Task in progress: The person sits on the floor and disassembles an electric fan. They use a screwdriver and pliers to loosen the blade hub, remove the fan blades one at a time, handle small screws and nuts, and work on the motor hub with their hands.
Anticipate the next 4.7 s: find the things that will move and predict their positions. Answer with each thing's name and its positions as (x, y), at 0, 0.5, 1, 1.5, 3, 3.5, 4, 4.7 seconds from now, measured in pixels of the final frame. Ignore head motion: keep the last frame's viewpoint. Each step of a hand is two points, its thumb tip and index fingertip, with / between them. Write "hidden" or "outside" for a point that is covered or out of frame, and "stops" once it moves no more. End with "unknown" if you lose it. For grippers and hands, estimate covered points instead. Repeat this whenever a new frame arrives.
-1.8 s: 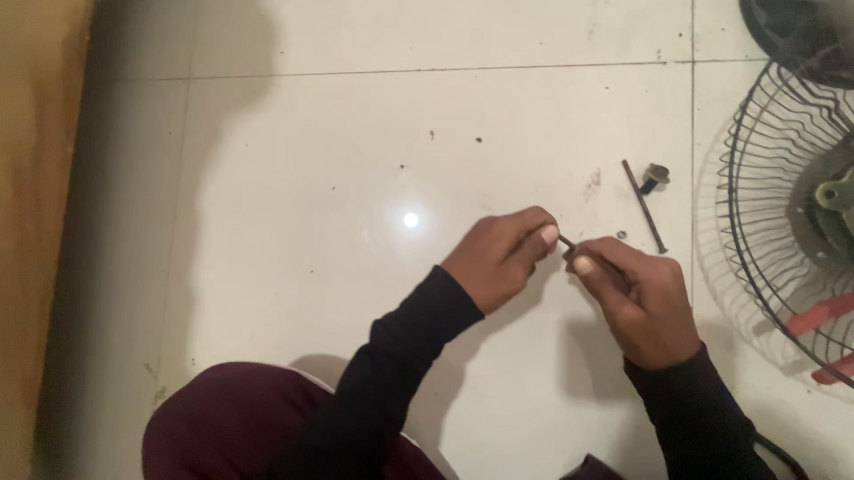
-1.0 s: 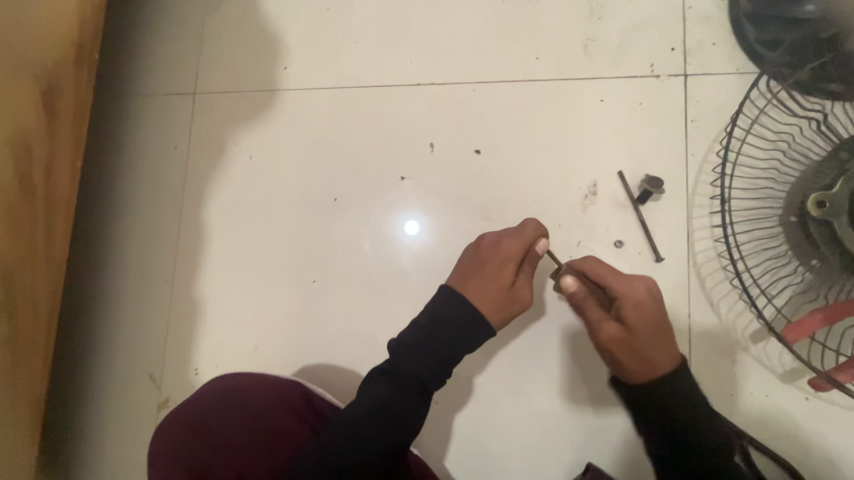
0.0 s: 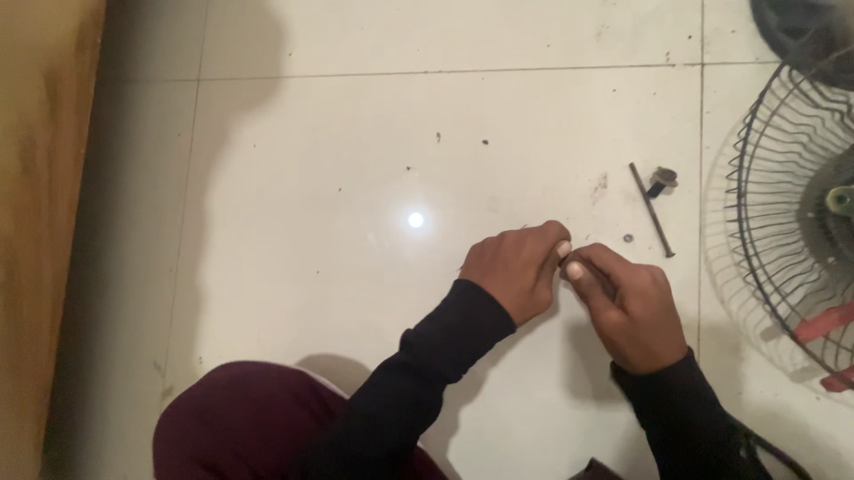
long dark bolt: (558, 248) (551, 236) (547, 213) (543, 192) stops
folded brown sandpaper: (566, 265) (567, 271) (567, 269) (617, 257) hidden hidden (558, 219) (548, 208)
left hand: (555, 248)/(552, 247) (529, 205)/(526, 206) (554, 259)/(551, 262) (486, 180)/(489, 193) (606, 279)/(562, 213) (574, 244)/(545, 245) (512, 181)/(523, 187) (757, 270)/(744, 251)
right hand: (575, 266)/(573, 263) (574, 274)/(571, 276) (573, 271)/(569, 287) (632, 245)/(603, 274) (533, 261)/(546, 208) (509, 276)/(527, 217) (610, 262)/(607, 220) outside

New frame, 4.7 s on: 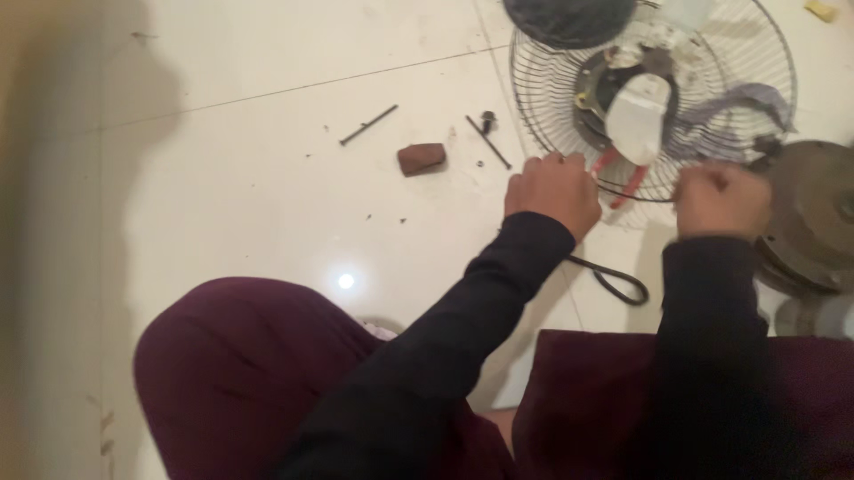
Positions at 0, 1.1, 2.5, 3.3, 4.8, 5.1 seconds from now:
red-handled pliers: (619, 173) (760, 118) (689, 151) (692, 146) (661, 149) (662, 156)
left hand: (585, 186)/(574, 178) (608, 138)/(592, 132) (515, 120)/(520, 119) (607, 180)/(582, 198) (609, 222)/(582, 253) (605, 217)/(582, 238)
right hand: (691, 174)/(683, 178) (728, 143)/(741, 136) (639, 234)/(647, 208) (628, 214)/(611, 194) (643, 215)/(640, 212) (645, 217)/(646, 208)

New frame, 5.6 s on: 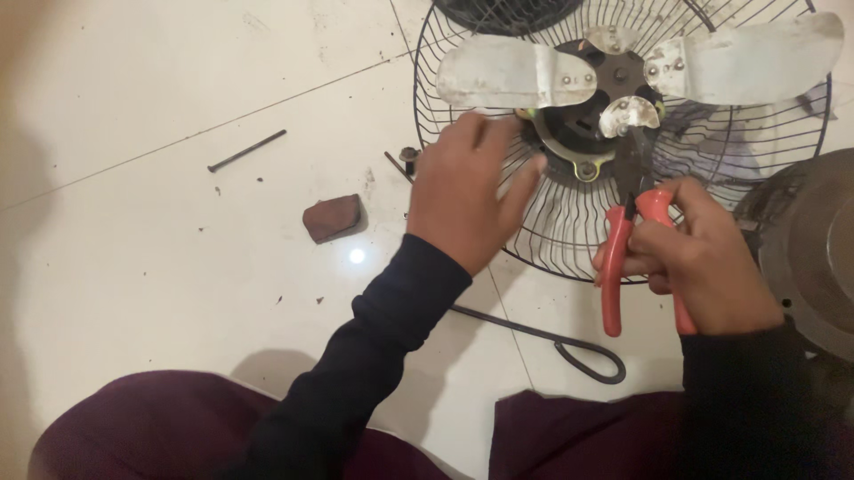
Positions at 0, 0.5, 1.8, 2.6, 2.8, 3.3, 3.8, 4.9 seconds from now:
red-handled pliers: (636, 227) (641, 223) (649, 213) (650, 214) (680, 204) (660, 183) stops
fan head with metal blades and wire guard: (619, 76) (619, 74) (614, 80) (617, 81) (619, 83) (606, 89) (626, 88) (632, 91)
left hand: (540, 162)/(517, 121) (473, 82)/(478, 87) (488, 139)/(471, 51) (506, 139)/(471, 78) (507, 141)/(469, 82) (491, 138)/(458, 86) (516, 142)/(480, 87) (525, 141)/(485, 89)
right hand: (640, 230)/(642, 214) (644, 216)/(641, 202) (632, 234)/(620, 219) (643, 206)/(642, 202) (672, 210)/(663, 202) (648, 184)/(678, 147) (630, 185)/(638, 180) (641, 192)/(663, 184)

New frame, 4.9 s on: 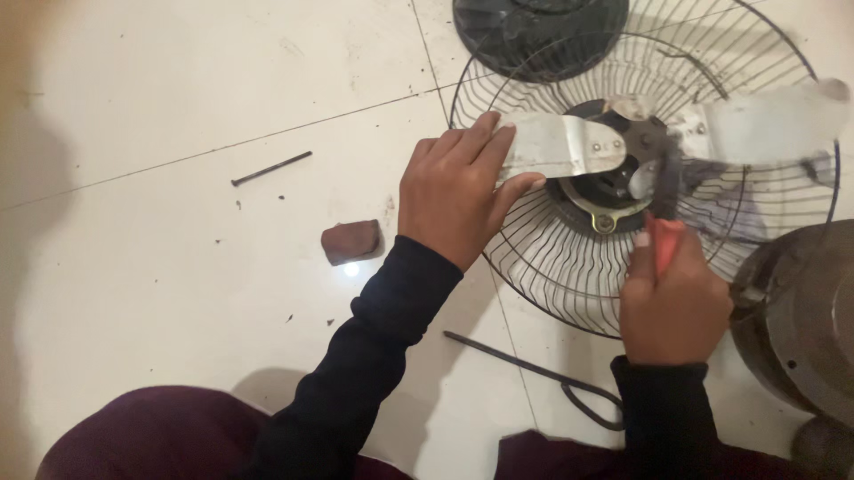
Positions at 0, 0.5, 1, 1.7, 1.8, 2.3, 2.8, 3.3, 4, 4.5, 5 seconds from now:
red-handled pliers: (664, 231) (716, 224) (675, 265) (634, 257) (634, 261) (729, 249) (684, 277) (679, 274) (673, 273) (667, 275) (681, 261)
left hand: (540, 180)/(506, 128) (543, 183)/(511, 129) (536, 178)/(507, 127) (587, 276)/(565, 275) (578, 281)/(535, 268) (559, 214)/(535, 210) (562, 220)/(537, 221) (539, 208)/(521, 217) (540, 197)/(523, 197) (521, 174)/(498, 192) (499, 141)/(480, 171)
right hand: (647, 237)/(669, 231) (688, 233)/(696, 223) (660, 292)/(659, 271) (627, 313)/(583, 265) (629, 307)/(599, 268) (688, 318)/(700, 245) (706, 302)/(647, 272) (685, 297)/(648, 267) (678, 300)/(648, 262) (665, 296)/(645, 271) (643, 293)/(694, 239)

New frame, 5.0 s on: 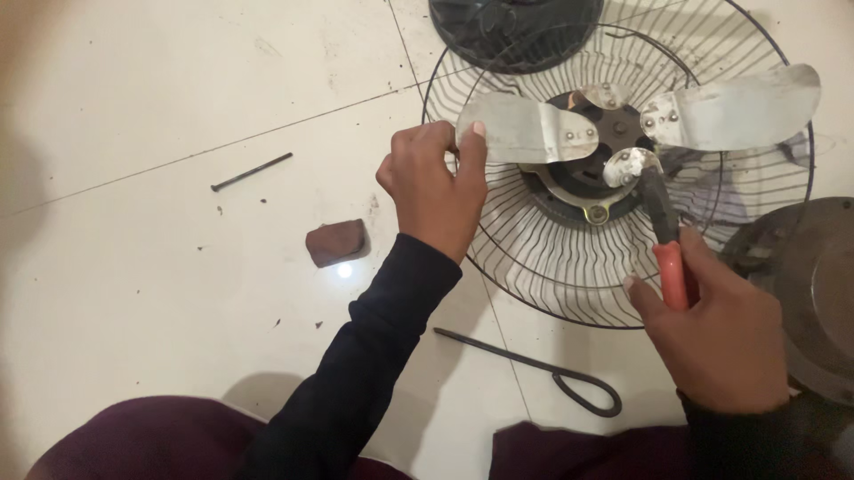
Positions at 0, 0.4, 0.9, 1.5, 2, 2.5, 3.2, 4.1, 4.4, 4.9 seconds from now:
red-handled pliers: (666, 247) (689, 240) (699, 255) (674, 254) (696, 246) (663, 266) (663, 270) (652, 252) (632, 251) (599, 246)
fan head with metal blades and wire guard: (619, 128) (623, 126) (620, 125) (619, 124) (615, 132) (615, 136) (612, 133) stops
left hand: (482, 135)/(465, 165) (486, 134)/(466, 165) (484, 132)/(460, 163) (481, 131)/(454, 162) (482, 148)/(454, 173) (504, 166)/(461, 134) (494, 171)/(448, 124) (473, 174)/(453, 127) (460, 142)/(452, 160) (468, 158)/(459, 175)
right hand: (631, 280)/(678, 224) (684, 285)/(697, 220) (698, 278)/(645, 247) (675, 300)/(667, 290) (685, 307)/(674, 299) (676, 286)/(635, 259) (704, 300)/(634, 243) (677, 259)/(618, 229) (654, 223)/(587, 244) (577, 238)/(584, 277)

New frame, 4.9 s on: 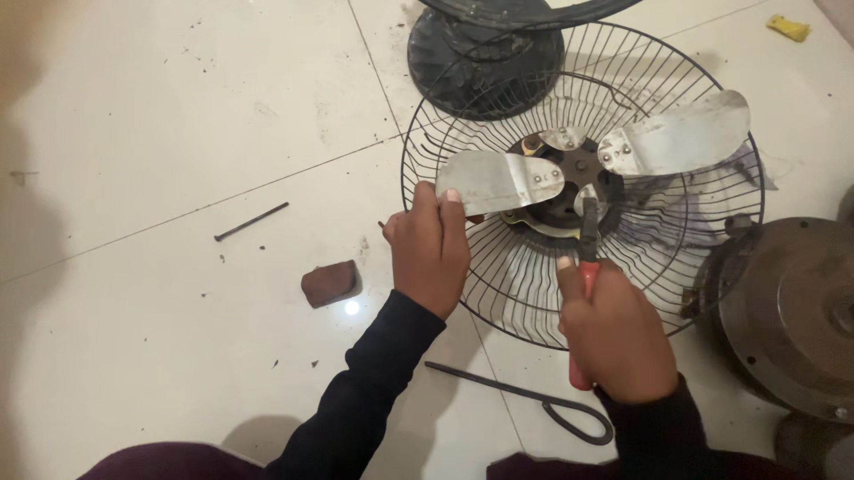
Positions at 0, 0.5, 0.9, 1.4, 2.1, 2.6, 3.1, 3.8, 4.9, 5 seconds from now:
red-handled pliers: (587, 273) (605, 290) (604, 302) (698, 281) (683, 295) (709, 272) (699, 286) (701, 285) (692, 295) (688, 292)
fan head with metal blades and wire guard: (580, 167) (589, 172) (593, 170) (597, 167) stops
left hand: (454, 197)/(448, 212) (451, 187)/(446, 208) (460, 184)/(452, 202) (466, 184)/(457, 198) (484, 210)/(457, 249) (483, 207)/(465, 246) (490, 207)/(470, 244) (617, 240)/(591, 256) (607, 207)/(602, 232) (607, 205)/(598, 229)
right hand: (565, 267)/(577, 305) (589, 309)/(573, 277) (603, 342)/(565, 282) (665, 327)/(712, 252) (680, 322)/(668, 294) (690, 327)/(704, 285) (707, 329)/(697, 235) (719, 332)/(674, 254) (711, 334)/(675, 264) (710, 341)/(656, 254)

